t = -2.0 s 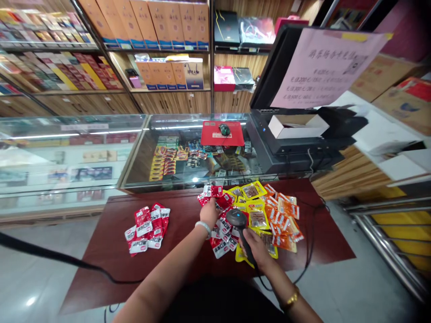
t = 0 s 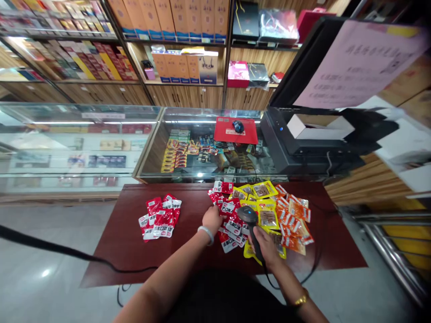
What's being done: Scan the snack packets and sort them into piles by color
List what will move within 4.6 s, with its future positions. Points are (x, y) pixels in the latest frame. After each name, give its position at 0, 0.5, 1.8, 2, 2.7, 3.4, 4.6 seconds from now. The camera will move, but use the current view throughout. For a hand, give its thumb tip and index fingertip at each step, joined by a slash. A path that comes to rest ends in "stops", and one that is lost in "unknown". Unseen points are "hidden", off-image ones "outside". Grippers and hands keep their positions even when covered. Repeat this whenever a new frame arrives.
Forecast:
handheld barcode scanner: (247, 215) (226, 223) (233, 221) (246, 219) (238, 221) (205, 234) (231, 226)
red snack packet: (224, 213) (207, 211) (149, 252) stops
red snack packet: hidden hidden (221, 224) (224, 223) (225, 216) (162, 244) (163, 249)
left hand: (225, 217)/(220, 214) (206, 211)/(203, 215) (206, 223)/(204, 221) (224, 228)/(222, 222) (224, 229)/(221, 222) (164, 252)/(156, 248) (216, 232)/(214, 231)
right hand: (253, 227)/(252, 234) (235, 232)/(232, 237) (241, 231)/(240, 238) (253, 230)/(251, 238) (247, 231)/(247, 239) (212, 242)/(212, 246) (239, 236)/(235, 239)

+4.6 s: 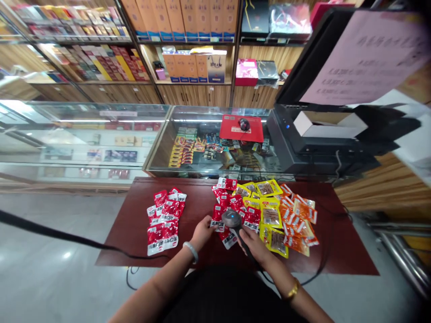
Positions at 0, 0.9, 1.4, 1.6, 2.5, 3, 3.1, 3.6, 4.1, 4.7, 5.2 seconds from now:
handheld barcode scanner: (232, 220) (213, 220) (233, 216) (227, 213) (196, 205) (232, 191) (238, 189) (224, 196) (194, 216) (228, 209) (222, 208)
red snack packet: (219, 219) (176, 230) (176, 230) (176, 230) hidden hidden hidden hidden hidden hidden hidden
red snack packet: hidden (222, 210) (223, 210) (218, 212) (179, 209) (176, 209) (176, 209) (176, 209) hidden hidden hidden
red snack packet: (227, 184) (227, 184) (227, 184) (227, 184) (227, 184) (228, 182) (228, 183) (211, 197) (175, 201) stops
red snack packet: hidden hidden hidden hidden (213, 197) (213, 197) (213, 197) (213, 197) (213, 197) (215, 198) (210, 206)
left hand: (217, 226)/(215, 224) (207, 222)/(208, 217) (221, 214)/(221, 210) (216, 217)/(216, 213) (184, 209)/(178, 200) (225, 184)/(228, 177) (225, 185)/(226, 180) (209, 196)/(208, 197) (174, 207)/(170, 207) (219, 203)/(211, 197) (209, 212)/(208, 207)
right hand: (239, 229)/(235, 233) (220, 229)/(219, 234) (239, 225)/(238, 232) (233, 223)/(233, 231) (202, 211)/(201, 214) unknown

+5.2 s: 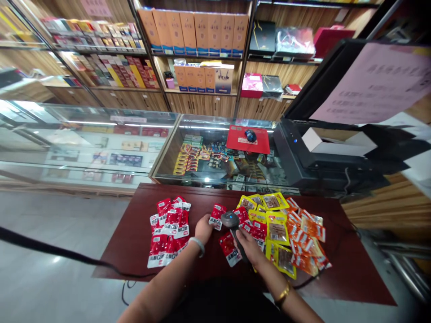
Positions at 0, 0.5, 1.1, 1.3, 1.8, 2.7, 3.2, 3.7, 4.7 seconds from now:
handheld barcode scanner: (230, 221) (203, 222) (195, 229) (213, 229) (253, 233) (211, 220) (194, 231) (240, 232) (227, 221)
red snack packet: (217, 217) (197, 226) (168, 231) (165, 237) hidden hidden hidden hidden hidden
red snack packet: (241, 215) (241, 215) (241, 215) (241, 215) (243, 215) (202, 220) (175, 235) (196, 230) (196, 230)
red snack packet: hidden hidden hidden hidden hidden hidden (232, 237) (232, 240) (219, 225)
left hand: (215, 224)/(213, 218) (196, 233)/(195, 232) (172, 236)/(159, 232) (202, 234)/(200, 226) (242, 220)/(239, 223) (199, 221)/(197, 223) (168, 235)/(161, 235) (228, 234)/(228, 226) (214, 225)/(214, 221)
right hand: (237, 230)/(236, 238) (210, 230)/(208, 235) (202, 237)/(201, 237) (221, 239)/(219, 242) (261, 245)/(257, 254) (218, 229)/(216, 233) (201, 238)/(199, 237) (247, 242)/(243, 247) (234, 230)/(230, 234)

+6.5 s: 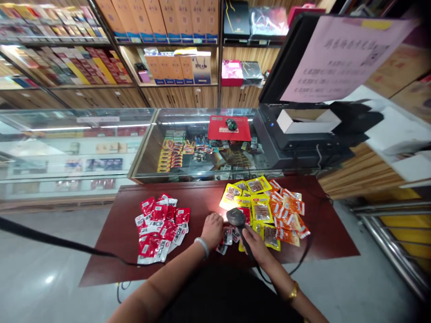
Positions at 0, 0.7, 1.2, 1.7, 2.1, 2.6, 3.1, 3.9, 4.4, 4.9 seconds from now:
handheld barcode scanner: (236, 218) (250, 221) (225, 218) (229, 216) (233, 214) (209, 226) (205, 227) (240, 220) (204, 222) (212, 218)
red snack packet: (244, 215) (237, 213) (219, 213) (179, 218) (178, 216) hidden hidden hidden hidden hidden
red snack packet: (228, 236) (228, 236) (228, 236) (228, 236) (221, 231) (201, 209) (171, 212) (185, 204) stops
red snack packet: hidden hidden hidden (227, 225) (227, 225) (227, 225) (227, 225) (224, 217) (190, 219) (182, 223)
left hand: (228, 228)/(223, 222) (237, 219)/(232, 214) (214, 219)/(213, 215) (204, 228)/(200, 218) (215, 233)/(212, 226) (196, 213)/(195, 216) (174, 219)/(168, 214) (225, 223)/(219, 219) (191, 221)/(186, 221) (213, 248)/(211, 233)
right hand: (243, 229)/(241, 235) (258, 231)/(254, 239) (232, 228)/(229, 232) unknown

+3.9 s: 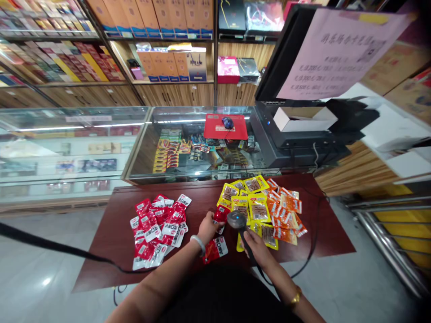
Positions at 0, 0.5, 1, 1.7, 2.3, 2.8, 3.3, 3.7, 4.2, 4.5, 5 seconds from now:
handheld barcode scanner: (237, 221) (200, 223) (209, 220) (208, 228) (204, 224) (206, 222) (223, 216) (222, 217) (196, 225) (189, 229) (219, 218)
red snack packet: (220, 218) (186, 220) (178, 225) hidden hidden hidden hidden hidden hidden hidden hidden
red snack packet: (215, 249) (215, 249) (214, 250) (194, 214) (189, 218) (203, 214) (210, 207) (200, 210) (182, 212) (163, 212) (169, 209)
left hand: (222, 223)/(216, 219) (187, 223)/(182, 223) (210, 249)/(208, 234) (191, 213)/(189, 217) (194, 224)/(197, 221) (196, 216)/(197, 215) (217, 217)/(212, 201) (202, 214)/(203, 205) (180, 207)/(181, 208) (162, 211)/(163, 214) (207, 206)/(204, 196)
right hand: (244, 231)/(242, 238) (208, 232)/(207, 231) (217, 228)/(216, 232) (216, 237)/(215, 237) (212, 234)/(210, 233) (213, 230)/(211, 231) (230, 226)/(229, 230) (228, 227)/(228, 232) (205, 233)/(203, 235) (197, 237)/(197, 239) (227, 227)/(225, 233)

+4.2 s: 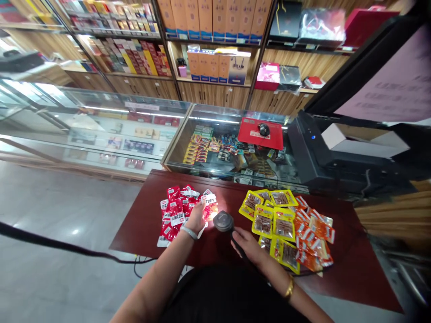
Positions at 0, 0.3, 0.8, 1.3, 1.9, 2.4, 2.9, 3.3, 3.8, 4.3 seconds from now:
handheld barcode scanner: (224, 222) (217, 223) (246, 221) (266, 224) (249, 208) (248, 206) (274, 218) (274, 218) (262, 219) (228, 221)
red snack packet: (209, 205) (191, 201) (198, 199) hidden hidden hidden hidden hidden hidden hidden
yellow snack packet: (251, 205) (251, 205) (251, 205) (253, 202) (229, 206) (217, 188) stops
yellow snack packet: (263, 221) (263, 221) (263, 221) (263, 221) (263, 221) (263, 221) (262, 217) (256, 217) (239, 210) (219, 203)
left hand: (208, 200)/(209, 201) (191, 199)/(191, 202) (232, 206)/(231, 196) (252, 211)/(247, 205) (230, 209)/(225, 210) (217, 192)/(209, 185) (259, 218)/(256, 215) (251, 210)/(250, 208) unknown
right hand: (233, 232)/(228, 233) (225, 233)/(221, 235) (255, 232)/(250, 238) (274, 236)/(268, 242) (256, 218)/(253, 226) (255, 216)/(254, 225) (281, 229)/(276, 238) (282, 230)/(277, 240) (271, 233)/(267, 242) (236, 231)/(231, 232)

